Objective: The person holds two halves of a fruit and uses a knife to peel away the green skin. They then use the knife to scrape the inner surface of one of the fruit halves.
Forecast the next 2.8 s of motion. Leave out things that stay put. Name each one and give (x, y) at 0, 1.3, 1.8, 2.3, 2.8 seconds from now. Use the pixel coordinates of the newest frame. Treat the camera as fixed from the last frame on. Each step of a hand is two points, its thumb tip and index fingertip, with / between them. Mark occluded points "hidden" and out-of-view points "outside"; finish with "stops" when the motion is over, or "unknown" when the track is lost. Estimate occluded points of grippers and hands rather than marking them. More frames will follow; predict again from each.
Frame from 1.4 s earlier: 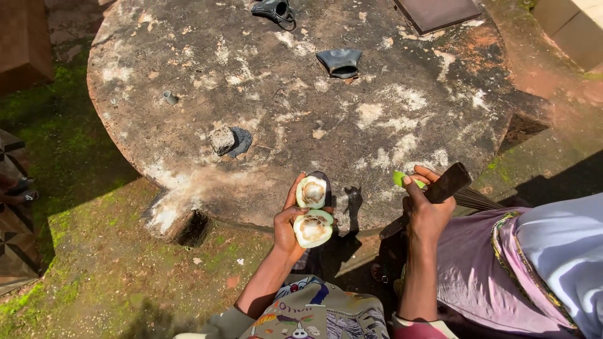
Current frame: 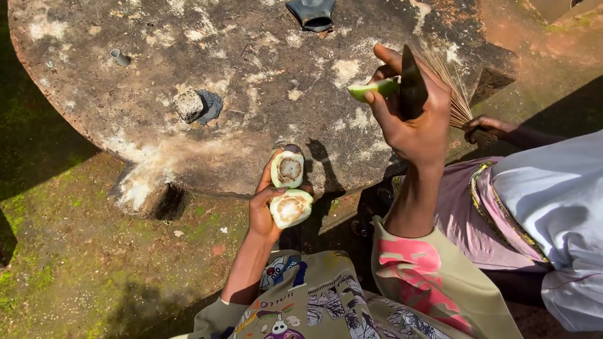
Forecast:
green fruit half: (287, 169) (328, 140) (326, 138) (333, 140) (293, 152)
green fruit half: (290, 208) (323, 169) (316, 169) (322, 169) (287, 183)
dark broad-bladed knife: (411, 85) (383, 201) (379, 194) (400, 211) (317, 215)
slice of green fruit skin: (371, 89) (358, 210) (360, 205) (375, 217) (288, 223)
left hand: (282, 192)/(284, 150) (314, 150)/(333, 139) (311, 149)/(329, 134) (315, 150)/(336, 133) (283, 157)/(303, 143)
right hand: (372, 91)/(387, 48) (362, 213)/(353, 180) (359, 211)/(346, 179) (375, 223)/(368, 199) (293, 223)/(292, 188)

